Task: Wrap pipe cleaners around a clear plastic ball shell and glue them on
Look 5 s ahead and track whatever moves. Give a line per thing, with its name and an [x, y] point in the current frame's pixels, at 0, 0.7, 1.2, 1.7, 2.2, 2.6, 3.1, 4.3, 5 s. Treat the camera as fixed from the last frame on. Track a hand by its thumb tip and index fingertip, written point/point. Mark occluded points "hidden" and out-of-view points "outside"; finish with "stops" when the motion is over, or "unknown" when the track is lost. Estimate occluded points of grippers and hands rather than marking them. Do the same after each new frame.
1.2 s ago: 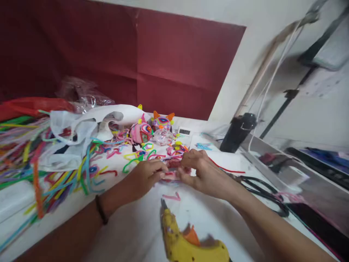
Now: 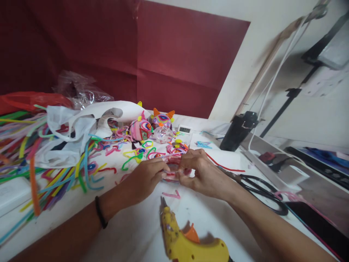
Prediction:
clear plastic ball shell wrapped in pipe cleaners: [172, 172] [174, 173] [175, 171] [174, 172] [173, 172] [170, 165] [172, 160] [178, 161] [175, 164]
left hand: [165, 171]/[168, 179] [166, 172]/[168, 178] [166, 170]/[169, 174] [169, 166]/[167, 173] [166, 169]/[166, 175] [164, 167]/[166, 172] [166, 171]/[167, 176] [177, 179]/[177, 183] [169, 208]/[175, 194]
right hand: [182, 173]/[181, 178] [182, 172]/[184, 178] [182, 178]/[175, 170] [176, 174]/[174, 166] [174, 176]/[171, 168] [171, 173]/[168, 169] [174, 176]/[174, 176] [178, 182]/[178, 188] [169, 183]/[166, 182]

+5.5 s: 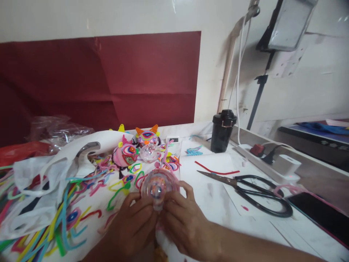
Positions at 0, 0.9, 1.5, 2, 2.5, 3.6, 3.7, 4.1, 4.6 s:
clear plastic ball shell wrapped in pipe cleaners: [159, 189] [160, 191] [155, 192] [156, 199] [155, 202] [143, 179] [142, 182] [140, 186] [140, 191]
left hand: [157, 245]/[161, 228] [159, 218]/[161, 220] [152, 215]/[157, 218] [148, 211]/[158, 201] [151, 206]/[153, 200] [146, 202]/[143, 194] [145, 202]/[142, 196] [141, 198]/[137, 192] [148, 203]/[147, 186]
right hand: [165, 219]/[166, 229] [165, 218]/[165, 222] [161, 219]/[160, 212] [162, 213]/[160, 209] [161, 211]/[157, 194] [148, 205]/[155, 174] [145, 208]/[152, 174] [142, 202]/[145, 170] [145, 208]/[143, 174]

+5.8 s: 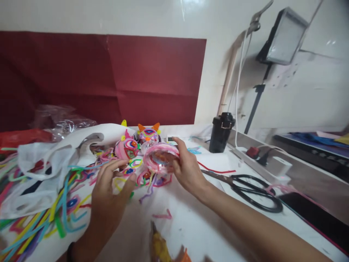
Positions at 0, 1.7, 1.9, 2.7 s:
clear plastic ball shell wrapped in pipe cleaners: [161, 159] hidden [145, 183] [149, 189]

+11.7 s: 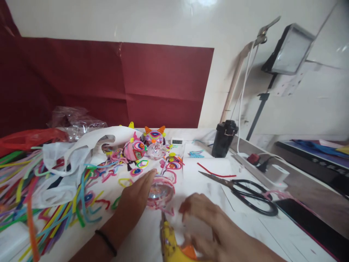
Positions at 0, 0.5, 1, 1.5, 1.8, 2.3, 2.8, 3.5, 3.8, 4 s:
clear plastic ball shell wrapped in pipe cleaners: [160, 192] [161, 194] [163, 195] [163, 195] [163, 195] [163, 196] [164, 195] [162, 187] [167, 184] [169, 184]
left hand: [147, 186]/[157, 170] [150, 188]/[162, 174] [152, 191]/[161, 179] [156, 194]/[162, 183] [155, 194]/[164, 184] [155, 194]/[163, 186] [157, 193]/[164, 185] [147, 175]/[151, 165] [150, 174]/[155, 169] unknown
right hand: [183, 232]/[182, 223] [163, 183]/[169, 184] [163, 184]/[171, 184] [163, 184]/[171, 184] [172, 184]/[172, 186] [170, 189]/[168, 190] [172, 188]/[168, 189] [173, 172]/[171, 174] [178, 169]/[177, 173] [180, 169]/[179, 172]

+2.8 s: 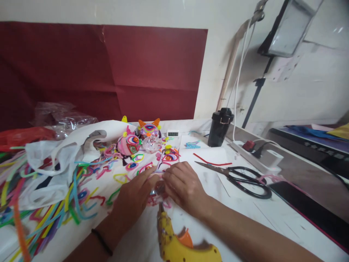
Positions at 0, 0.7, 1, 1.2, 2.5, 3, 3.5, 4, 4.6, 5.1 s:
clear plastic ball shell wrapped in pipe cleaners: [159, 188] [156, 179] [161, 176] [164, 176] [170, 168] [174, 160] [168, 162] [166, 163] [161, 161] [159, 158]
left hand: [152, 186]/[159, 177] [140, 168]/[144, 159] [143, 167]/[150, 162] unknown
right hand: [166, 180]/[162, 181] [167, 164]/[165, 166] [173, 161]/[171, 165] [174, 161]/[174, 164] [180, 158]/[180, 161] [186, 149]/[186, 152] [182, 152]/[176, 151] [179, 164]/[170, 158] [169, 166]/[168, 161] [165, 169]/[165, 166]

